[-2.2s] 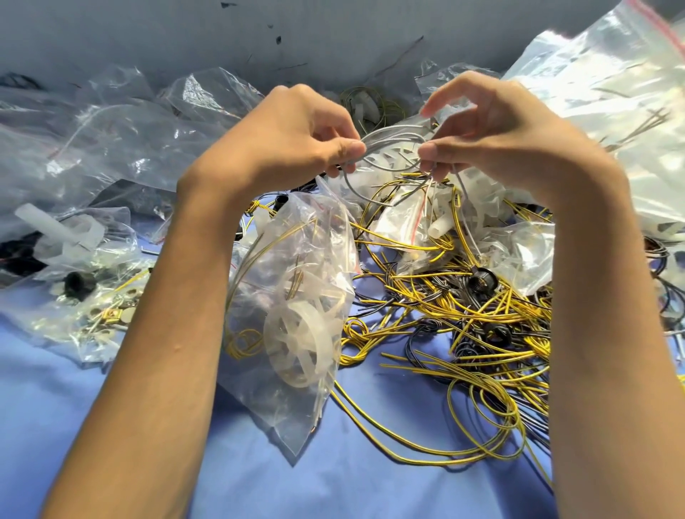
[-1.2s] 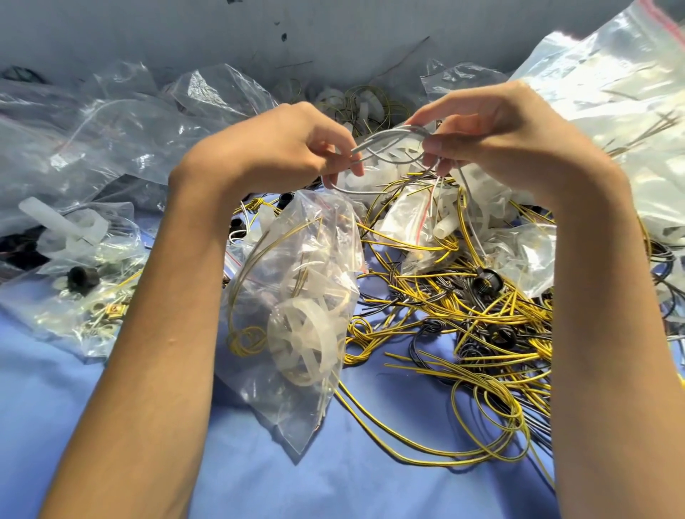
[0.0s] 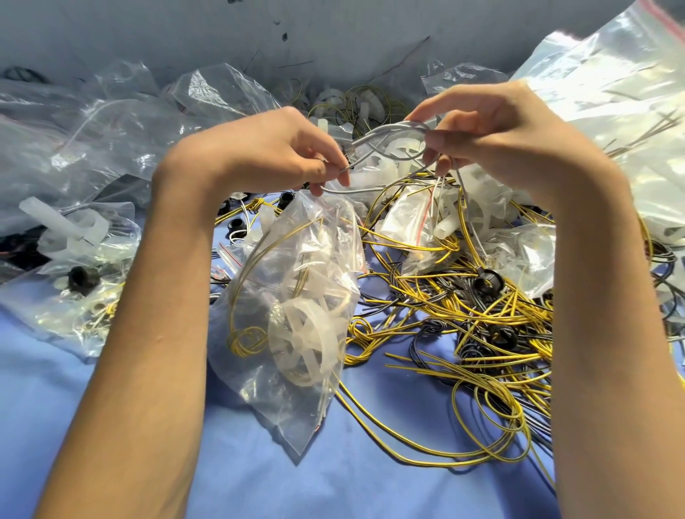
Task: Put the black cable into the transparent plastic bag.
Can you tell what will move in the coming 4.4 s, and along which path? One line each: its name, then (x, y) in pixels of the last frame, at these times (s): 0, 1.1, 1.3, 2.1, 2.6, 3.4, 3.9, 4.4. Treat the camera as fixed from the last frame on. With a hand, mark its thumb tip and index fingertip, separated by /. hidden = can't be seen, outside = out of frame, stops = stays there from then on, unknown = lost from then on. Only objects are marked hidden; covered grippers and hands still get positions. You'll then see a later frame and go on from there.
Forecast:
looped white cable: (392, 154) (446, 160) (443, 178) (450, 205) (455, 210) (455, 202) (449, 218) (449, 218)
knotted gray cable bundle: hidden hidden hidden hidden hidden (453, 246) (429, 115) (443, 60)
left hand: (339, 167)/(351, 182) (422, 227)/(401, 246) (451, 263)/(445, 276) (409, 301)/(402, 297) (460, 273)/(467, 277) (453, 262)/(452, 259) (438, 96)/(423, 107) (421, 71)/(410, 77)
right hand: (420, 142)/(405, 127) (454, 142)/(449, 139) (424, 170)/(450, 158) (437, 167)/(437, 155) (436, 171)/(438, 173) (437, 176)/(433, 167) unknown

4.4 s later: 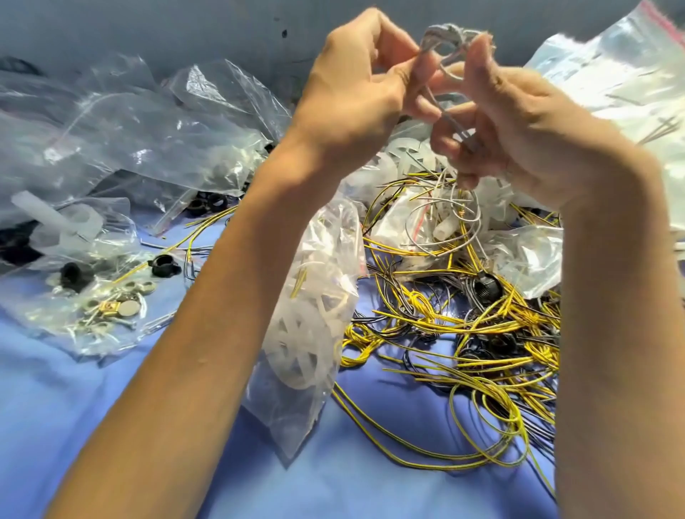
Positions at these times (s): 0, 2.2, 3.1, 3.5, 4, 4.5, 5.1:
knotted gray cable bundle: (447, 59) (343, 248) (292, 211) (293, 223) (289, 219) (288, 219) (283, 225)
knotted black cable: hidden hidden hidden (396, 302) (394, 300) (405, 266) (419, 200)
clear zip bag with white wheels and yellow wire: (308, 321) (336, 306) (320, 260) (319, 270) (316, 273) stops
left hand: (424, 70)/(413, 76) (437, 151)/(422, 147) (372, 118)/(355, 128) (391, 159)/(385, 160) (385, 153)/(376, 158) (385, 159)/(377, 164) (404, 187)/(384, 195)
right hand: (482, 39)/(401, 107) (358, 188)/(352, 193) (386, 247)/(384, 245) (379, 287)/(374, 282) (378, 285)/(372, 287) (389, 220)/(374, 216) (416, 126)/(413, 115)

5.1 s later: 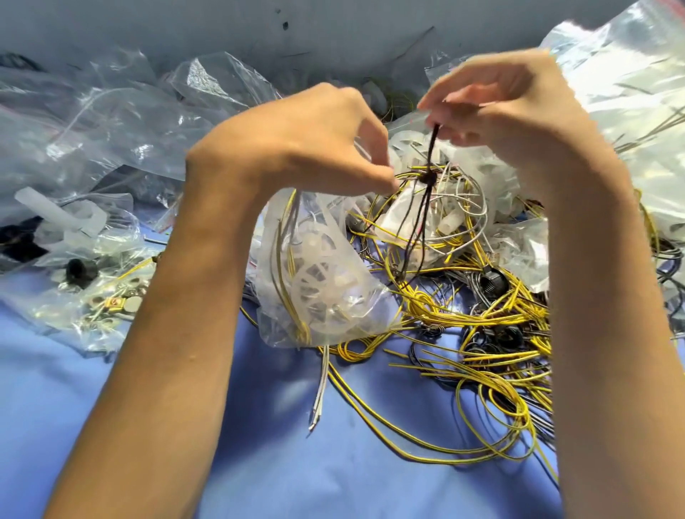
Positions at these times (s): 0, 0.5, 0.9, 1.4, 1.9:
knotted black cable: (425, 193) (415, 141) (410, 130) (398, 112) (395, 82)
left hand: (410, 180)/(389, 188) (417, 140)/(402, 154) (419, 106)/(416, 131) (392, 74)/(373, 104) (389, 63)/(386, 102)
right hand: (422, 118)/(419, 106) (441, 59)/(443, 34) (433, 50)/(435, 55) (358, 136)/(377, 68) (367, 95)/(365, 94)

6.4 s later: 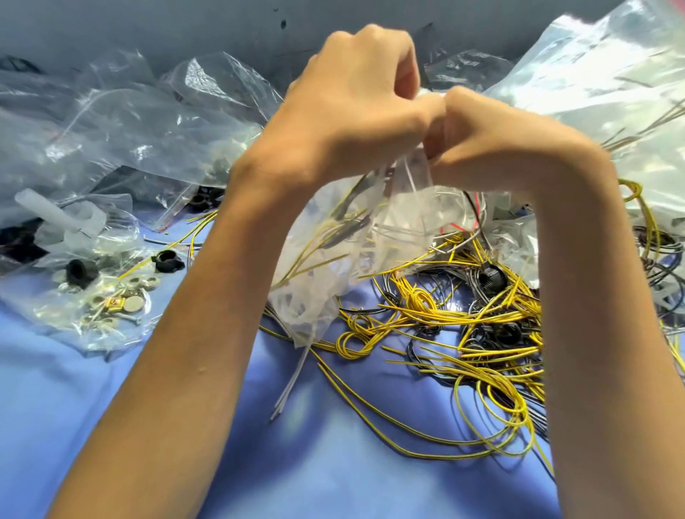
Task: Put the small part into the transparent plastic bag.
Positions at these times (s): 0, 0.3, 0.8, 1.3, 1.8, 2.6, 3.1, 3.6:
knotted gray cable bundle: (340, 217) (326, 195) (337, 221) (331, 221) (317, 220) hidden hidden hidden
clear zip bag with white wheels and yellow wire: (342, 241) (340, 233) (341, 224) (331, 226) (323, 229) (373, 218) (359, 235) (350, 232)
left hand: (431, 103)/(410, 112) (413, 61)/(399, 81) (388, 66)/(379, 84) (381, 63)/(373, 81) (373, 60)/(366, 78) (429, 103)/(441, 107) (329, 141)/(337, 146) (365, 188)/(356, 185)
right hand: (390, 186)/(401, 183) (389, 150)/(379, 176) (397, 190)/(387, 201) (366, 200)/(361, 199) (364, 183)/(347, 180) (396, 218)/(400, 197) (439, 183)/(438, 187) (383, 245)/(400, 217)

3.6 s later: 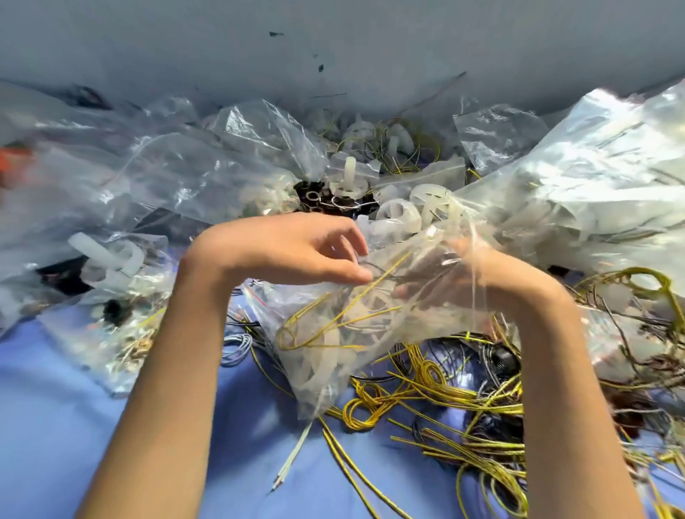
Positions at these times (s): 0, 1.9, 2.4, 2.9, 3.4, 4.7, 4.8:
clear zip bag with white wheels and yellow wire: (364, 312) (363, 380) (337, 405) (342, 391) (339, 383) (323, 400) (328, 398)
small round black part: hidden (346, 300) (345, 286) (415, 285) hidden hidden hidden
small clear bag of metal parts: hidden (271, 333) (271, 333) (271, 333) (271, 333) (284, 298) (286, 262)
left hand: (380, 278)/(374, 261) (302, 307)/(314, 307) (320, 403)/(324, 361) (307, 391)/(286, 395) (291, 370)/(269, 377) (289, 374)/(261, 375) (286, 373)/(259, 375)
right hand: (394, 330)/(413, 301) (409, 252)/(409, 277) (358, 285)/(350, 279) (410, 280)/(412, 278) (376, 332)/(378, 326) (328, 286)/(343, 289) (331, 260)/(349, 269)

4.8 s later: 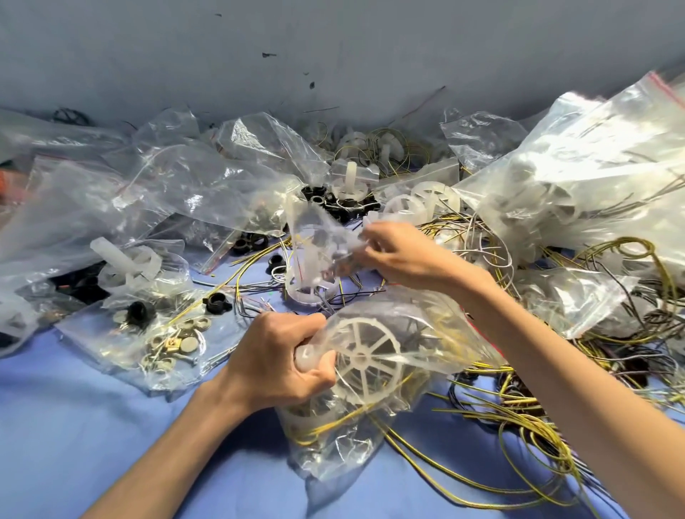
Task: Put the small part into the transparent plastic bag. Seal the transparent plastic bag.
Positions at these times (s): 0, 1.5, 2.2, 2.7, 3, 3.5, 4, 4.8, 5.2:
small clear bag of metal parts: (324, 244) (375, 202) (417, 239) (382, 235) (380, 198) (421, 223) (407, 208) (391, 197) (381, 201)
left hand: (330, 351)/(304, 355) (369, 215)/(366, 223) (412, 223)/(384, 165) (409, 245)/(401, 222) (378, 187)/(387, 178) (389, 186)/(332, 153) (449, 271)/(410, 172) (416, 213)/(414, 223) (393, 184)/(398, 201)
right hand: (355, 247)/(370, 257) (358, 191)/(387, 215) (377, 211)/(411, 215) (381, 191)/(371, 174) (369, 178)/(366, 157) (382, 174)/(387, 148) (391, 245)/(356, 169) (380, 202)/(359, 153) (352, 253)/(352, 144)

